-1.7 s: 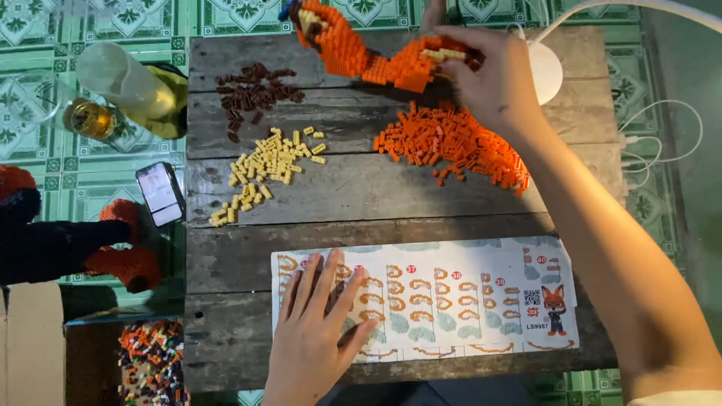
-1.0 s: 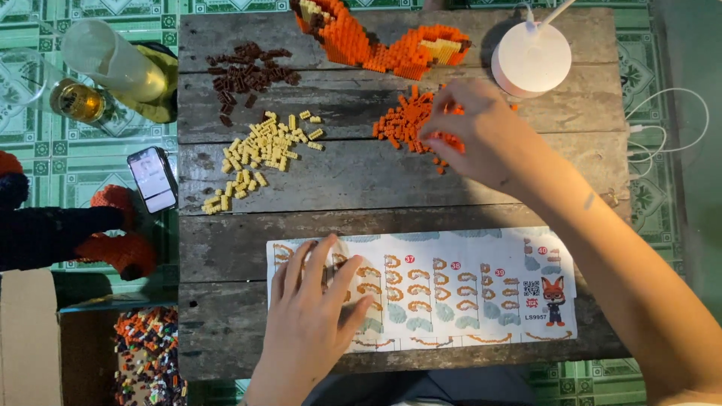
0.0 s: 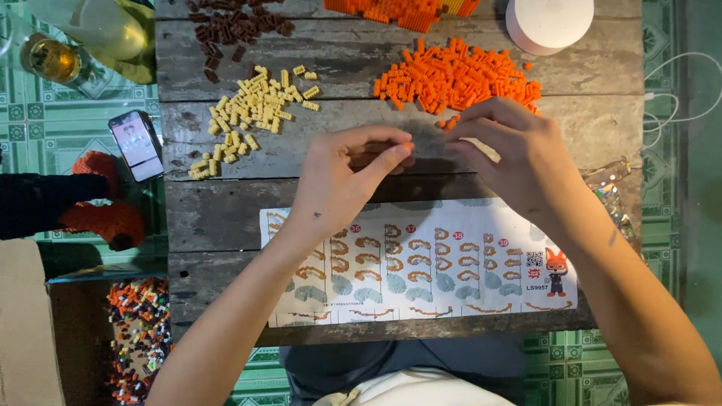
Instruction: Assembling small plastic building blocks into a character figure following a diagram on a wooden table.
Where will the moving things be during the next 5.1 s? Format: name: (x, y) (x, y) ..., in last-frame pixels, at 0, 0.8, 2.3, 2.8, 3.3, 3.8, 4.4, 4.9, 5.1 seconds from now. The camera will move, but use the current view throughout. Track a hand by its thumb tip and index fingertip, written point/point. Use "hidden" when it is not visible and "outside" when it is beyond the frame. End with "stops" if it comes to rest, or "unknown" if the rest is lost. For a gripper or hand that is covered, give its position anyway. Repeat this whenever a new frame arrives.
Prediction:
small orange brick assembly: (407, 145) (441, 207) (452, 231) hidden hidden hidden (400, 267) stops
left hand: (406, 152)/(412, 142) (436, 212)/(450, 197) (450, 230)/(456, 228) (396, 222)/(404, 214) (389, 281)/(391, 267) (389, 279)/(387, 267) (394, 280)/(393, 267) stops
right hand: (449, 143)/(448, 141) (460, 230)/(461, 230) (459, 242)/(460, 238) (466, 147)/(464, 140) (454, 127)/(448, 123) (484, 188)/(468, 184) (503, 155)/(497, 153) (452, 268)/(440, 255) (434, 280)/(430, 274)

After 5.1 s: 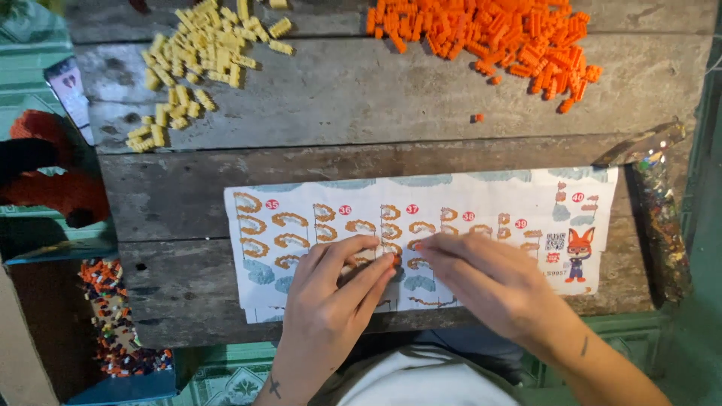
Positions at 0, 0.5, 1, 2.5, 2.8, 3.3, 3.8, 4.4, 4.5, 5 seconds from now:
right hand: (434, 268)/(430, 261) (406, 266)/(407, 264) (414, 273)/(407, 263) (452, 253)/(434, 230) (418, 267)/(408, 251) (413, 263)/(403, 250) (410, 265)/(401, 247) (501, 194)/(493, 186) (504, 186)/(494, 170) (509, 102)/(494, 92)

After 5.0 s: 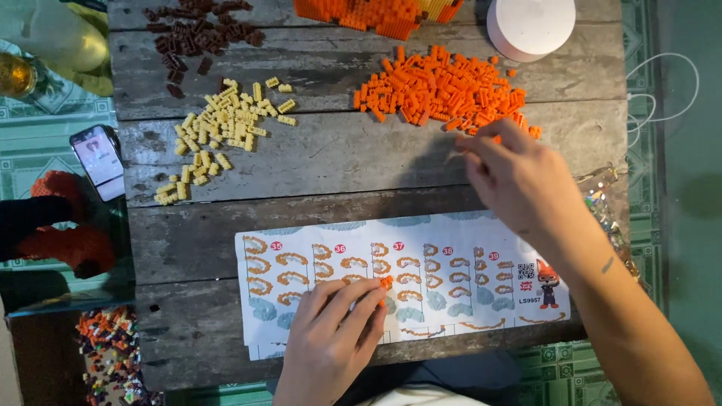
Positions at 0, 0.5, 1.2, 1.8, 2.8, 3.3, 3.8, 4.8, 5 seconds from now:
small orange brick assembly: (386, 282) (384, 284) (388, 297) (394, 293) stops
tiny orange brick: (445, 166) (445, 166) (428, 280) (416, 291) hidden hidden hidden hidden hidden
left hand: (385, 308)/(383, 289) (388, 311)/(381, 293) (398, 318)/(387, 309) (381, 315)/(388, 299) (379, 316)/(388, 299) (391, 319)/(384, 309) (381, 324)/(399, 296) (387, 325)/(396, 296) (387, 324)/(396, 295)
right hand: (469, 153)/(457, 146) (466, 133)/(469, 122) (439, 297)/(435, 288) (425, 299)/(435, 299) (409, 303)/(412, 300) (409, 309)/(399, 293) (491, 148)/(488, 133) (459, 117)/(454, 101) (474, 106)/(463, 96)

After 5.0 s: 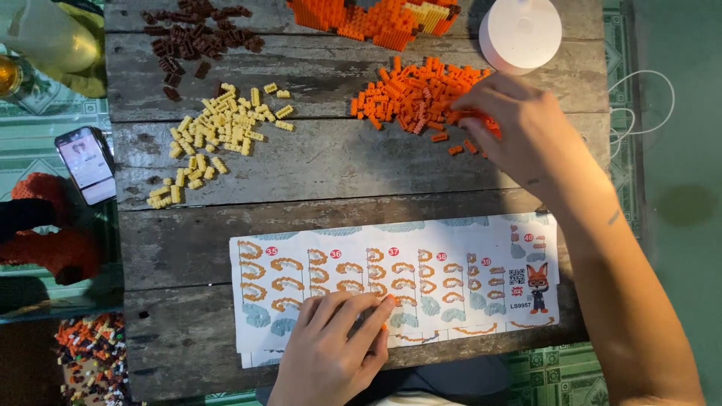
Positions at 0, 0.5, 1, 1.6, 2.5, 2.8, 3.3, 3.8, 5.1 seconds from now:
right hand: (467, 117)/(456, 108) (471, 120)/(458, 94) (462, 110)/(460, 103) (462, 240)/(471, 250) (450, 324)/(429, 300) (416, 318)/(411, 307) (414, 318)/(411, 312) (410, 318)/(411, 311) (436, 145)/(441, 144)

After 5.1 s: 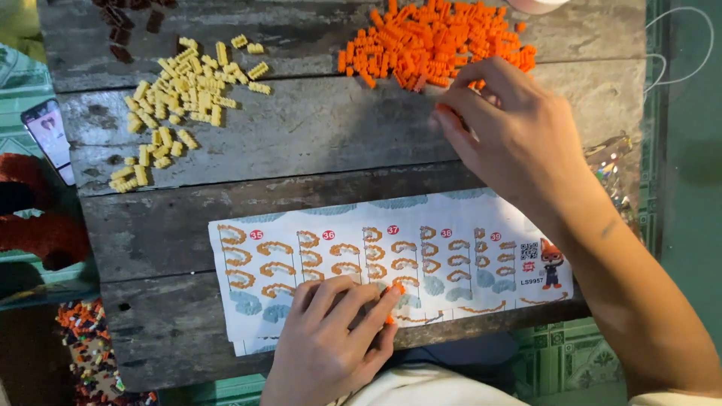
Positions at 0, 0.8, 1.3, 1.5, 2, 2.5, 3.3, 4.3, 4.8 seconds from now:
left hand: (391, 320)/(397, 291) (402, 317)/(394, 291) (398, 316)/(394, 291) (396, 314)/(394, 292) (372, 312)/(386, 278) (375, 313)/(379, 274) (386, 311)/(393, 288) (385, 303)/(392, 285) (394, 312)/(392, 292)
right hand: (442, 108)/(447, 106) (427, 290)/(424, 286) (419, 294)/(414, 289) (420, 301)/(413, 289) (483, 136)/(472, 123) (468, 206)/(466, 195) (455, 295)/(447, 282) (415, 299)/(421, 294) (411, 305)/(406, 296)

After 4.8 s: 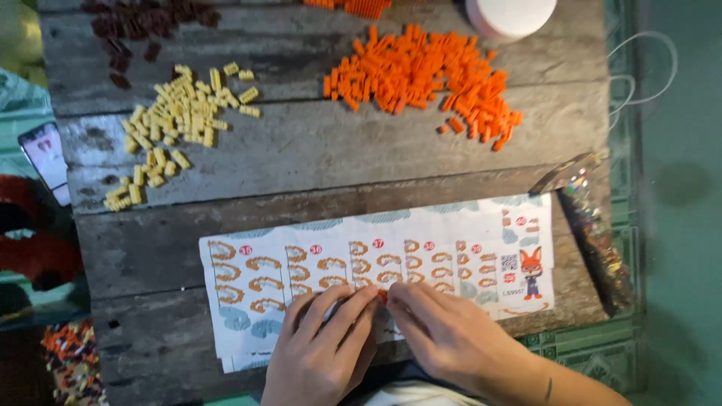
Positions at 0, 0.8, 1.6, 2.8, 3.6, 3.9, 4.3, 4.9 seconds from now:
small orange brick assembly: (382, 295) (382, 293) (390, 276) (391, 290) (396, 292) (395, 296) (393, 301) (398, 287)
paper instruction sheet: (380, 280) (380, 280) (395, 258) stops
small hammer with glittery handle: (593, 229) (593, 229) (593, 229) (593, 229) (593, 229) (590, 216) (591, 182) (597, 185)
left hand: (376, 323)/(374, 304) (373, 326)/(376, 302) (383, 301)/(385, 284) (375, 294)/(382, 283) (378, 301)/(382, 285) (392, 315)/(388, 285) (386, 309)/(382, 291) (388, 294)/(389, 278)
right hand: (392, 315)/(388, 307) (466, 166)/(463, 171) (439, 280)/(436, 271) (399, 299)/(405, 304) (466, 288)/(486, 272) (597, 256)/(599, 218) (595, 214)/(603, 184) (445, 146)/(445, 117)

